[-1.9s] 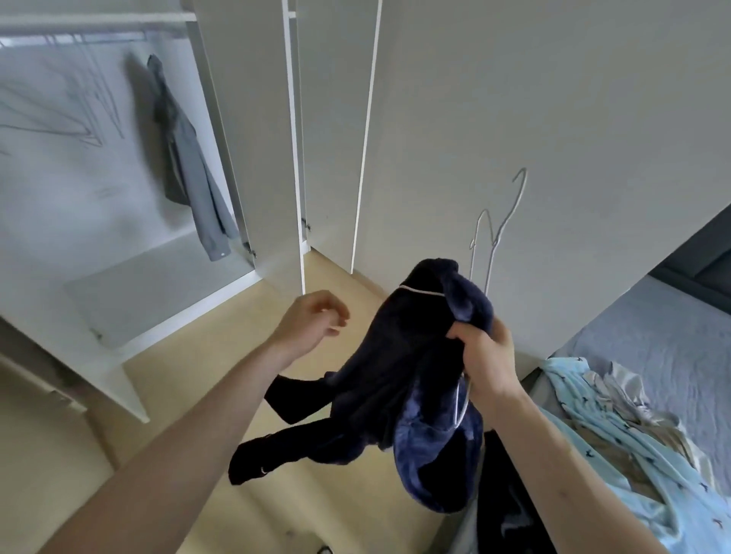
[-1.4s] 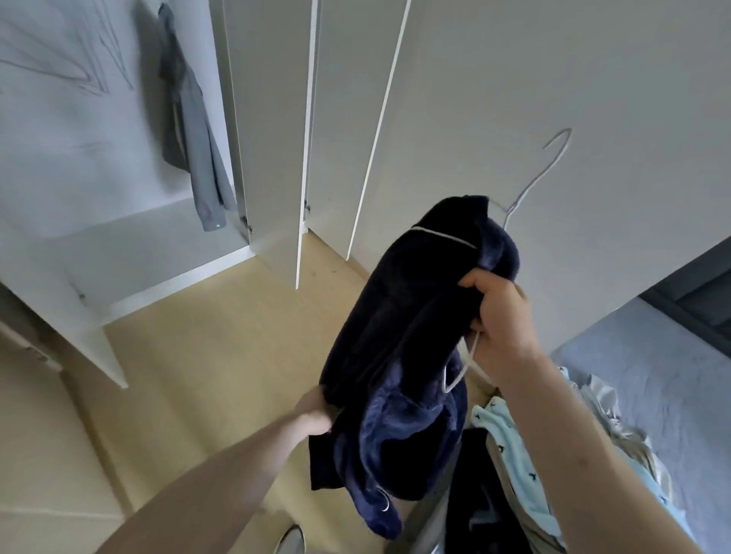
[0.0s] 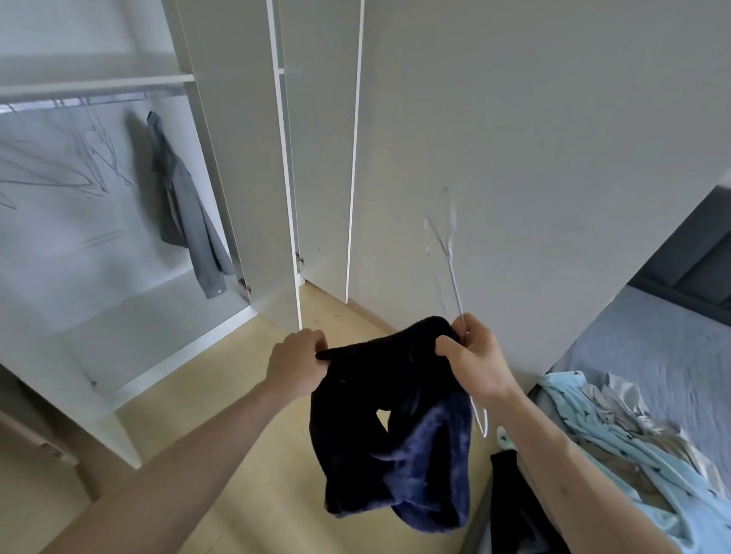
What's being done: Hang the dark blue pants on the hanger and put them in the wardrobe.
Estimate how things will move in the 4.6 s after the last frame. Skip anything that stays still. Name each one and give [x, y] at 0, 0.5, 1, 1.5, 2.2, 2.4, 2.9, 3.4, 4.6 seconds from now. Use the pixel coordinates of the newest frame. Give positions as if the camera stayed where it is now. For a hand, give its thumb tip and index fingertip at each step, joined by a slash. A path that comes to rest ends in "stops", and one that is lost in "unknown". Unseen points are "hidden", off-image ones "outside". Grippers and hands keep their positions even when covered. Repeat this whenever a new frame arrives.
dark blue fleece pants: [400, 428] [394, 426] [308, 408] [303, 393] [347, 420] [353, 414] [382, 397] [375, 381] [389, 397]
white wire hanger: [455, 286] [509, 329] [442, 350] [416, 365] [433, 348] [409, 367] [430, 334] [424, 302] [392, 261]
left hand: [328, 356]/[322, 358] [343, 340]/[347, 347] [326, 311]/[323, 321] [338, 302]/[334, 318] [358, 306]/[343, 320] [388, 302]/[376, 317] [385, 305]/[403, 304] [392, 268]/[382, 273] [368, 274]/[364, 283]
right hand: [438, 346]/[463, 342] [502, 383]/[518, 382] [501, 363]/[491, 391] [471, 371]/[465, 399] [499, 357]/[494, 378] [464, 375]/[458, 397] [473, 365]/[468, 401] [499, 406]/[487, 403] [388, 384]/[383, 376]

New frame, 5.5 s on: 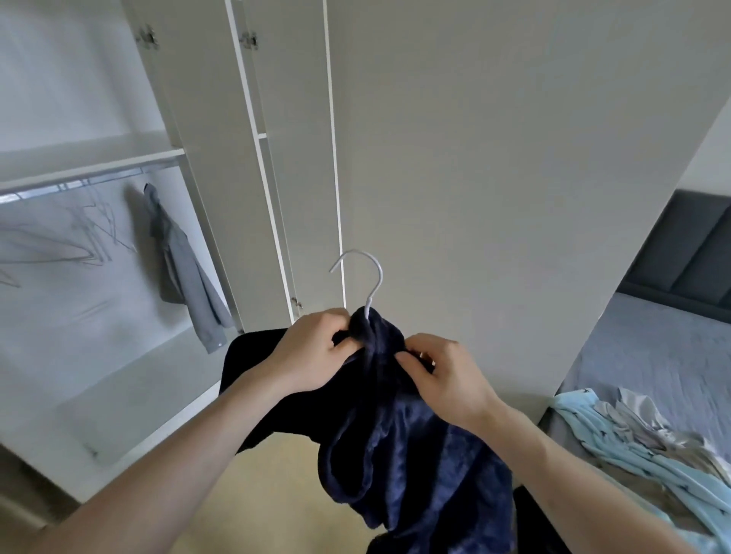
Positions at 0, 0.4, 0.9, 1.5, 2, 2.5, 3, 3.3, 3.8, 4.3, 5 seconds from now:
dark blue fleece pants: [394, 440] [381, 423] [344, 374] [236, 312] [188, 254] [178, 227] [160, 228] [148, 232] [134, 242] [146, 235] [151, 239]
white wire hanger: [369, 299] [357, 296] [285, 262] [198, 227] [171, 177] [151, 168] [141, 172] [131, 178] [112, 183] [125, 178] [132, 185]
left hand: [367, 334]/[358, 343] [374, 322]/[346, 343] [310, 279]/[283, 309] [209, 256]/[201, 273] [148, 235]/[139, 221] [83, 190]/[71, 173] [55, 179]/[38, 161] [50, 175]/[31, 158] [52, 176]/[35, 168] [58, 171]/[42, 167] [69, 174]/[64, 165]
right hand: [401, 353]/[416, 372] [387, 353]/[392, 367] [392, 342]/[401, 359] [273, 298]/[283, 304] [217, 240]/[215, 248] [188, 216]/[194, 226] [171, 213]/[174, 216] [159, 220]/[162, 222] [136, 222]/[135, 227] [148, 208]/[149, 212] [158, 220]/[152, 223]

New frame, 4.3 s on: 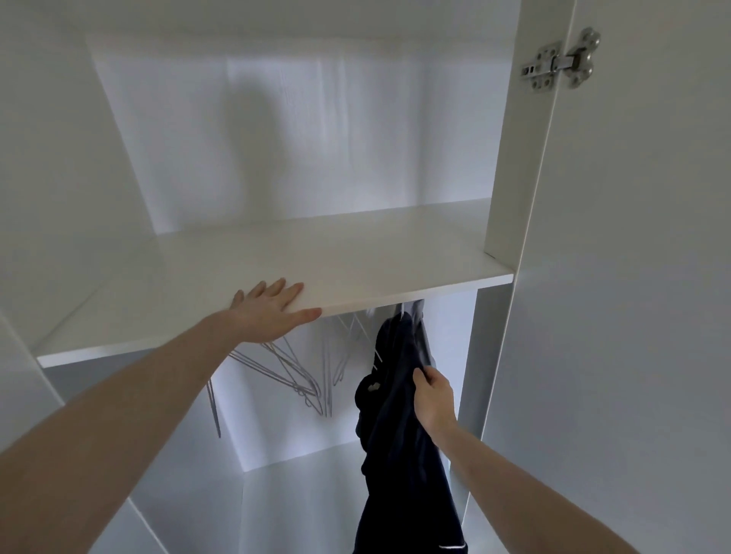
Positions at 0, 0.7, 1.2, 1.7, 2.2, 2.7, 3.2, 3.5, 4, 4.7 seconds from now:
dark blue fleece pants: [400, 440] [407, 460] [408, 473] [421, 428] [412, 410] [398, 400] [410, 394] [406, 394] [384, 404] [384, 404]
white wire hanger: [402, 311] [410, 329] [397, 343] [413, 311] hidden hidden hidden hidden hidden hidden
white notched wire hanger: hidden hidden hidden hidden hidden hidden hidden hidden [374, 353] [382, 340]
left hand: [315, 311]/[302, 282] [327, 321]/[327, 295] [356, 391]/[369, 367] [347, 376]/[347, 345] [329, 370]/[332, 331] [363, 344]/[344, 348] [363, 359]/[362, 367] [368, 360]/[369, 370] [354, 373]/[352, 372] [342, 385]/[340, 374]
right hand: [417, 373]/[418, 388] [430, 413]/[418, 425] [435, 442]/[436, 463] [438, 384]/[441, 400] [424, 348]/[430, 364] [418, 343]/[421, 353] [427, 361]/[428, 363] [403, 355]/[401, 350] [387, 363]/[380, 364] [394, 350]/[392, 358]

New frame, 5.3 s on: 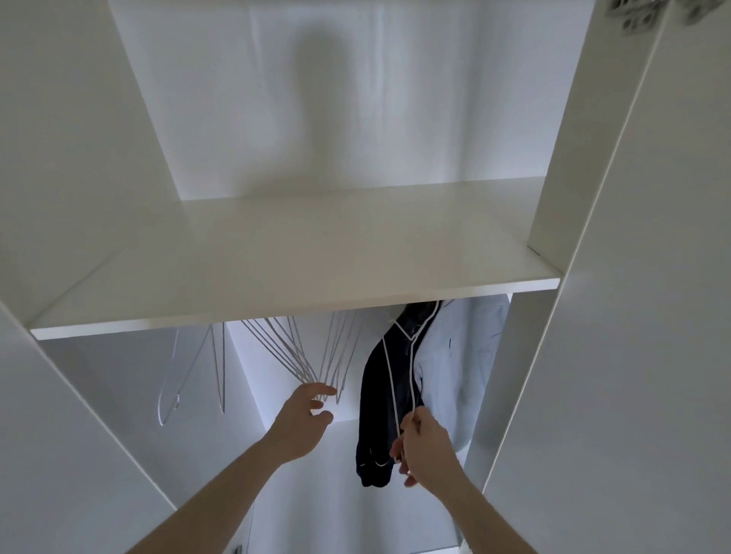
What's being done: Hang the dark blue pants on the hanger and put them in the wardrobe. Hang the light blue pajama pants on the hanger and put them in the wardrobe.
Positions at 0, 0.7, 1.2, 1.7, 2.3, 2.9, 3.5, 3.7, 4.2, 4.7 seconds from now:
white notched wire hanger: [405, 360] [440, 538] outside hidden hidden hidden hidden hidden hidden hidden
left hand: [328, 414]/[337, 393] [339, 501]/[356, 480] outside unknown
right hand: [413, 426]/[404, 433] outside unknown

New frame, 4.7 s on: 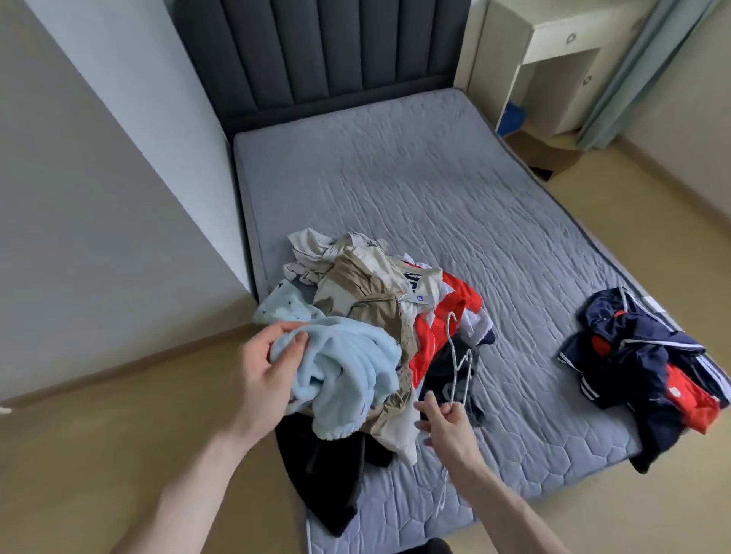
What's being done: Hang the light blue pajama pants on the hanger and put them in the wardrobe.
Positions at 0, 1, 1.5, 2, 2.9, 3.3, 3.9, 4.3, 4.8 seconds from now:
white notched wire hanger: [453, 383] [60, 467] [252, 408] [270, 433] [263, 495] [255, 518] [224, 497] [193, 503] [49, 460]
light blue patterned pajama pants: [337, 366] [272, 504] [341, 494] [333, 475] [224, 502] [238, 487] [233, 471] [220, 503] [152, 523]
left hand: [302, 333]/[312, 333] [73, 548]/[68, 544] outside outside/[179, 535] outside/[31, 481] outside/[39, 470] outside/[9, 439] outside outside
right hand: [421, 389]/[426, 416] outside/[148, 550] [297, 552]/[317, 472] [309, 534]/[351, 473] [339, 471]/[315, 496] [307, 470]/[289, 495] [266, 487]/[273, 492] [242, 498]/[286, 534] [292, 457]/[308, 401]

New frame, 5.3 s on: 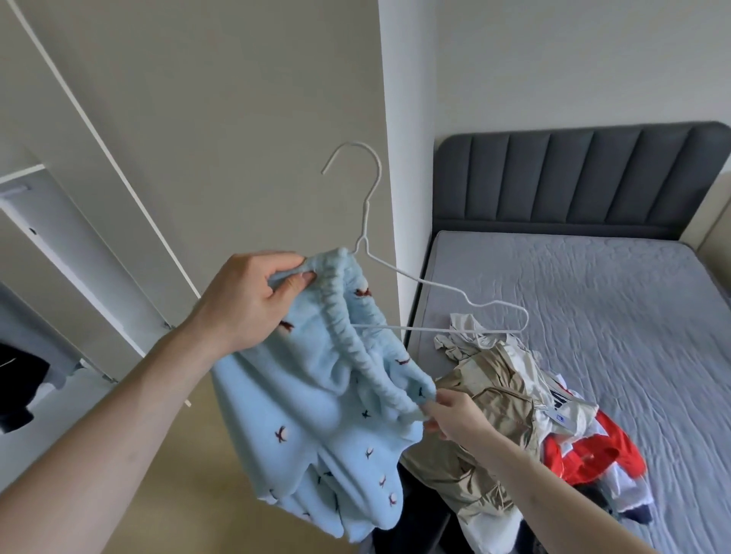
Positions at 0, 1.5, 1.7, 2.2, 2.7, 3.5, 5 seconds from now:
white notched wire hanger: [377, 280] [323, 271] [308, 243] [298, 222] [210, 238] outside outside
light blue patterned pajama pants: [326, 406] [338, 348] [329, 367] [332, 348] [281, 365] outside outside
left hand: [307, 270]/[279, 287] [257, 293]/[267, 297] [258, 279]/[261, 288] [249, 258]/[233, 283] [179, 272]/[162, 301] outside outside
right hand: [427, 402]/[425, 411] [454, 191]/[443, 198] [333, 299]/[338, 315] [421, 269]/[423, 236] [348, 271]/[368, 281] [53, 312]/[83, 312] outside

